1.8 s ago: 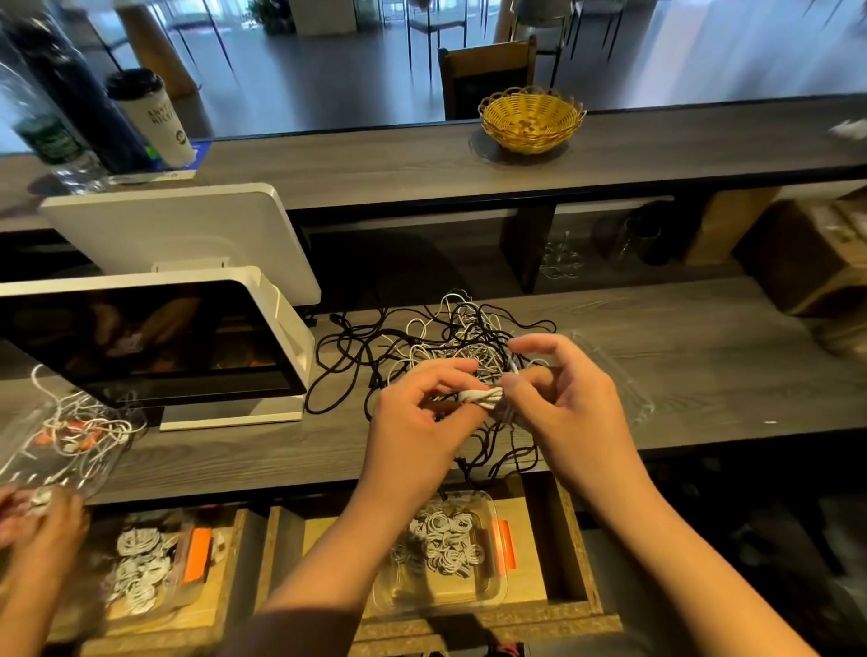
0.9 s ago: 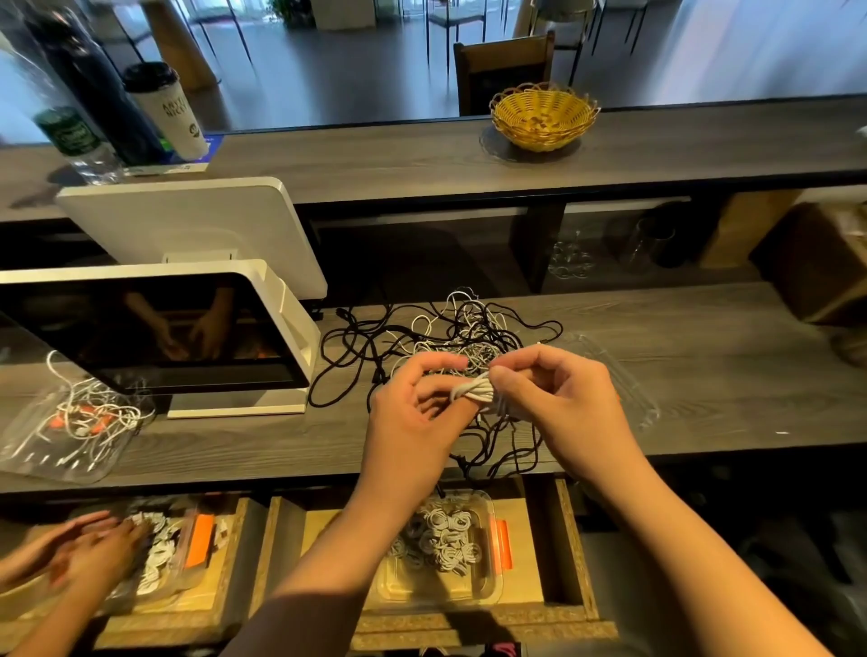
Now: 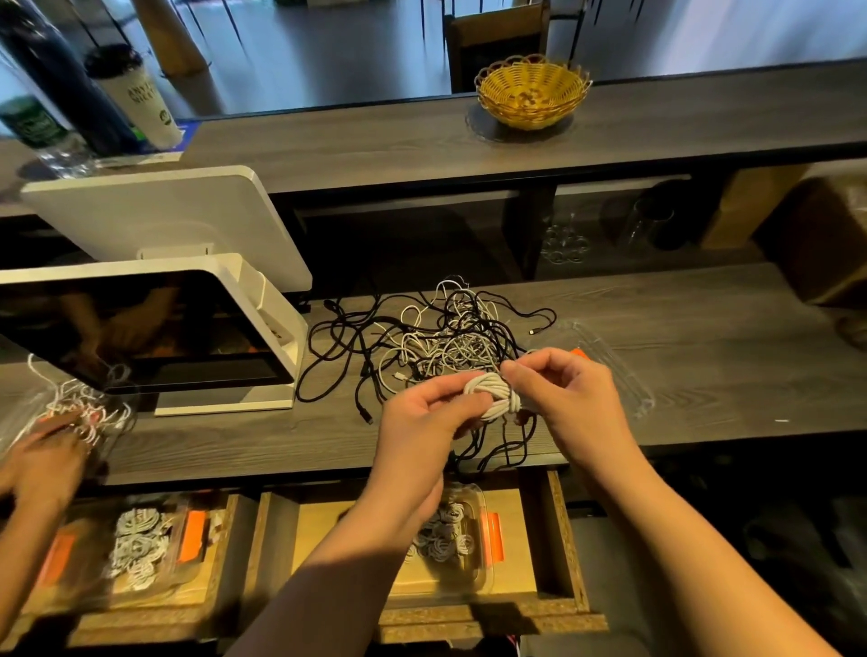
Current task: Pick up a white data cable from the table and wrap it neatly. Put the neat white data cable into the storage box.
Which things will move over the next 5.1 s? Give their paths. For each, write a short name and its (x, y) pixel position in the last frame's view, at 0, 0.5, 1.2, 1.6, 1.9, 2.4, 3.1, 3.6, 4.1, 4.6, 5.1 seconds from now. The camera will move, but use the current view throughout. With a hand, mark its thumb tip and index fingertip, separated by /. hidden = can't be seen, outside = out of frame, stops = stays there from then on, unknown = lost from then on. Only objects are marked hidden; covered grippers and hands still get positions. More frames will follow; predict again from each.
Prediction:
white data cable: (492, 394) (511, 379) (495, 395) (486, 393) (464, 403) (453, 439) (431, 489) (424, 516) (424, 516) hidden hidden
left hand: (487, 399)/(486, 373) (493, 374)/(493, 357) (486, 394)/(495, 425) (467, 395)/(476, 418) (437, 409)/(430, 426) (404, 446)/(393, 467) (422, 508)/(422, 492) (412, 497)/(386, 493) (409, 411)/(415, 412) (434, 380)/(448, 357) (439, 322)/(441, 316)
right hand: (504, 366)/(503, 377) (513, 388)/(503, 370) (484, 406)/(484, 393) (474, 406)/(484, 382) (464, 407)/(460, 402) (465, 431)/(429, 432) (441, 489)/(433, 486) (463, 505)/(466, 480) (437, 406)/(436, 402) (459, 381)/(459, 366) (441, 320)/(434, 320)

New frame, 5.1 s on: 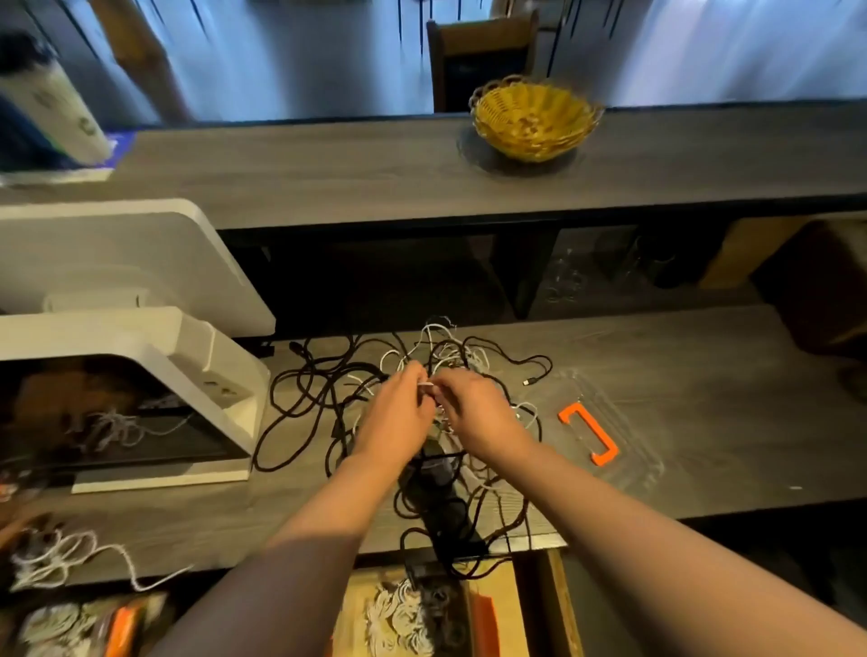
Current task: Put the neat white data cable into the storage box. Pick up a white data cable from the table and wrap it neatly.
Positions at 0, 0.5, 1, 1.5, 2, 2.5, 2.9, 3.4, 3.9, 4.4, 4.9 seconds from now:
white data cable: (428, 386) (452, 351) (444, 282) (503, 278) (444, 325) (468, 387) (498, 422) (490, 443) (483, 470) (484, 457) (469, 450)
left hand: (431, 391)/(433, 384) (435, 350)/(431, 376) (409, 289)/(403, 299) (473, 281)/(465, 316) (426, 339)/(419, 319) (397, 395)/(411, 451) (474, 410)/(505, 437) (466, 408)/(503, 437) (465, 413)/(489, 420) (432, 398)/(491, 423) (426, 396)/(478, 370)
right hand: (434, 393)/(426, 390) (471, 355)/(454, 353) (500, 313)/(496, 337) (493, 308)/(512, 259) (474, 328)/(460, 360) (520, 333)/(494, 340) (520, 389)/(540, 348) (524, 444)/(508, 502) (503, 505)/(503, 521) (484, 533)/(483, 550) (504, 508)/(522, 554)

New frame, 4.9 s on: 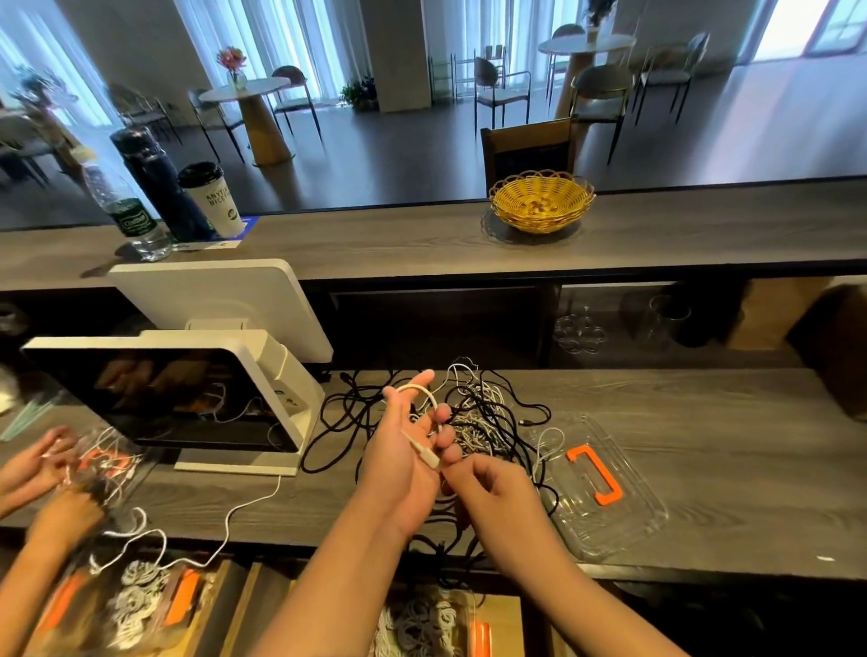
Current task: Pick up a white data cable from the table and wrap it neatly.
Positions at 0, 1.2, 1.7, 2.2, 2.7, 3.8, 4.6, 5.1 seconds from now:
white data cable: (423, 420) (427, 492) (426, 494) (434, 454) (390, 407) (394, 416) (348, 412) (350, 403)
left hand: (397, 379)/(439, 370) (450, 444)/(451, 500) (473, 494)/(468, 495) (420, 413)/(453, 401) (344, 372)/(381, 345) (393, 379)/(438, 421) (330, 380)/(369, 371) (287, 366)/(334, 359)
right hand: (441, 461)/(454, 501) (416, 482)/(440, 479) (428, 467)/(444, 456) (481, 410)/(488, 426) (461, 446)/(460, 471) (388, 422)/(379, 427) (375, 368)/(390, 367) (429, 386)/(435, 399)

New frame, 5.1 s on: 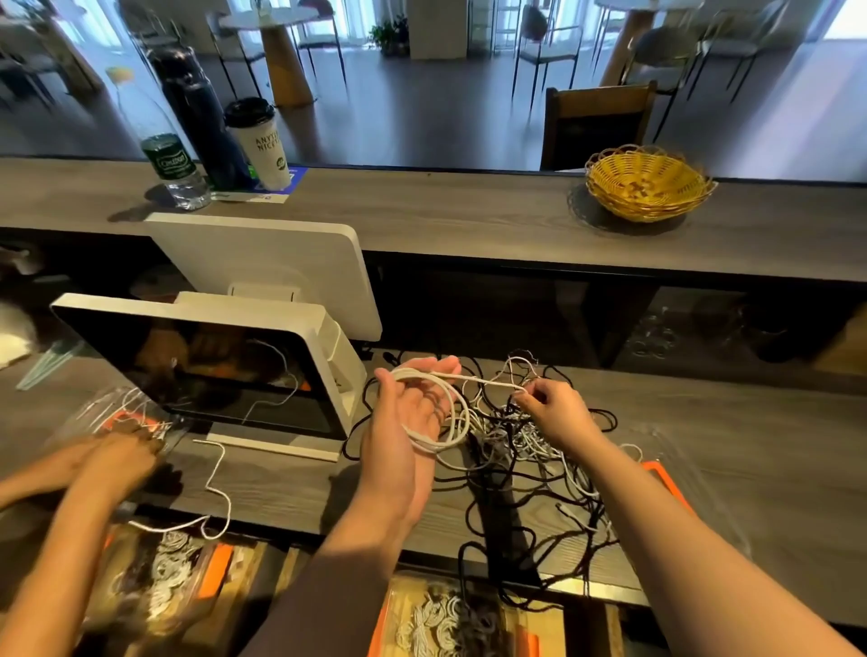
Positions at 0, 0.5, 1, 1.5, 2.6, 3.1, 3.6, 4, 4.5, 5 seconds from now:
white data cable: (436, 409) (421, 423) (484, 430) (509, 432) (568, 504) (604, 491) (609, 537) (586, 547) (556, 511) (541, 499)
left hand: (383, 369)/(439, 364) (365, 375)/(416, 384) (435, 372)/(492, 384) (481, 379)/(513, 383) (594, 469)/(605, 498) (589, 449)/(639, 446) (585, 460)/(600, 463) (572, 473)/(563, 538) (521, 453)/(538, 507) (488, 436)/(503, 502)
right hand: (514, 392)/(518, 407) (540, 311)/(540, 317) (517, 410)/(488, 423) (532, 473)/(526, 477) (632, 472)/(644, 488) (596, 540)/(577, 539) (604, 580)/(615, 591) (581, 571)/(579, 574) (574, 546)/(576, 573) (564, 564)/(552, 571)

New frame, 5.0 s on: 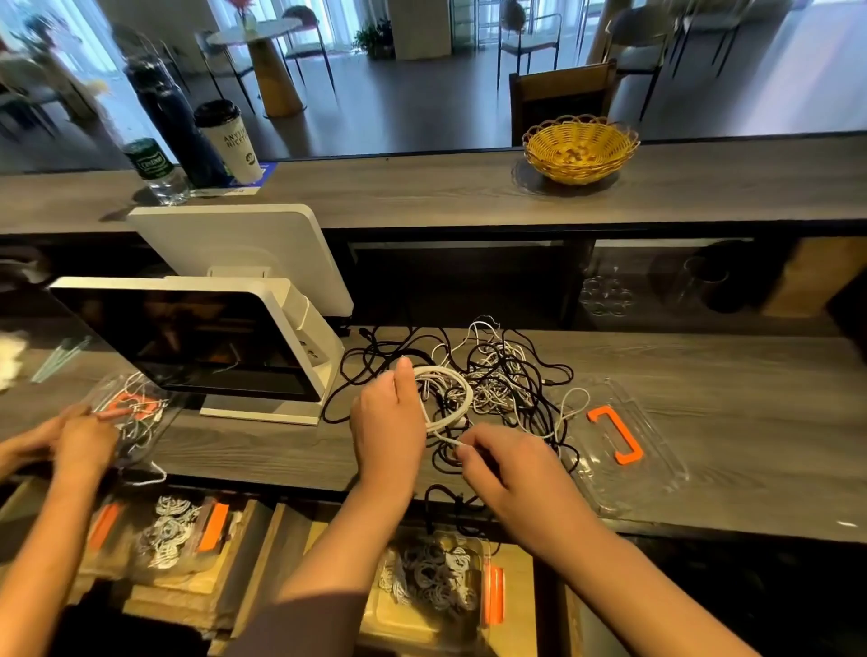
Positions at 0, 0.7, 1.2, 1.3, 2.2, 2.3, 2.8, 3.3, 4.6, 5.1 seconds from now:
white data cable: (443, 401) (485, 422) (459, 387) (465, 392) (471, 439) (470, 433) (470, 424) (475, 404) (464, 410) (466, 422)
left hand: (402, 355)/(415, 407) (468, 388)/(475, 448) (453, 391)/(467, 416) (459, 401)/(465, 423) (482, 452)/(491, 451) (476, 441)/(479, 440) (463, 409)/(465, 389) (482, 403)/(467, 365) (463, 404)/(464, 414) (463, 411)/(461, 455)
right hand: (455, 444)/(452, 456) (513, 369)/(509, 368) (481, 444)/(478, 451) (475, 450)/(470, 446) (474, 402)/(464, 415) (469, 401)/(459, 411) (474, 404)/(448, 407) (489, 383)/(470, 380) (479, 406)/(472, 406) (480, 428)/(469, 429)

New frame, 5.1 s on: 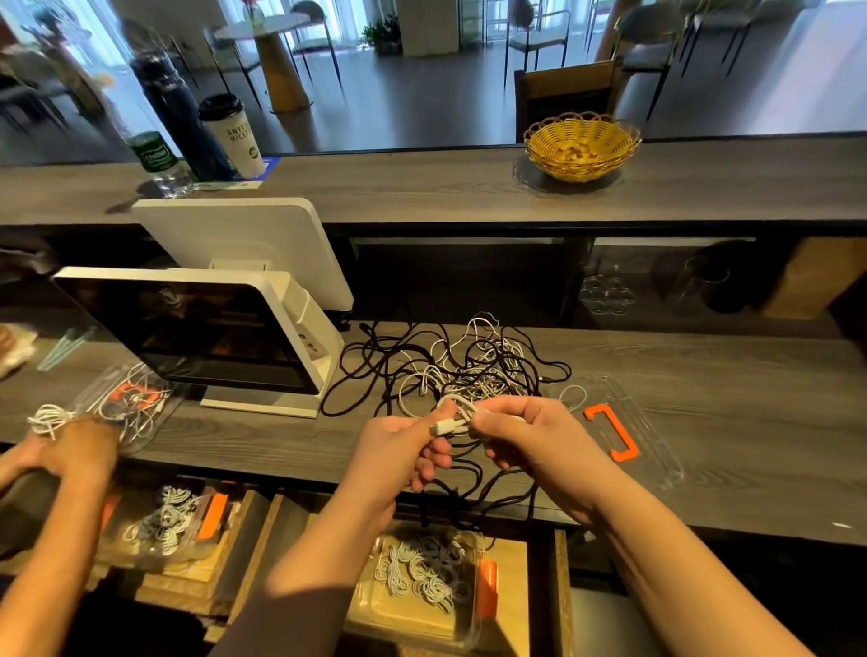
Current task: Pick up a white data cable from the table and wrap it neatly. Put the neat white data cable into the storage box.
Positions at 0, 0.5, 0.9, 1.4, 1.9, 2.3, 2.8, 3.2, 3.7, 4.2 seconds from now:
white data cable: (459, 416) (476, 424) (494, 415) (515, 420) (481, 448) (432, 531) (416, 550) (424, 554) stops
white data cable: hidden hidden hidden hidden hidden hidden hidden hidden (500, 409) (489, 381)
left hand: (455, 404)/(452, 448) (467, 425)/(466, 460) (478, 401)/(468, 446) (515, 402)/(516, 440) (468, 436)/(466, 442) (416, 522)/(415, 519) (394, 539)/(387, 531) (420, 470)/(424, 466) (480, 401)/(490, 400) (487, 388)/(498, 377)
right hand: (471, 420)/(460, 421) (483, 432)/(476, 422) (510, 404)/(484, 421) (533, 434)/(521, 428) (493, 445)/(467, 453) (442, 526)/(440, 528) (430, 559)/(443, 524) (446, 453)/(444, 459) (505, 421)/(521, 415) (491, 382)/(493, 385)

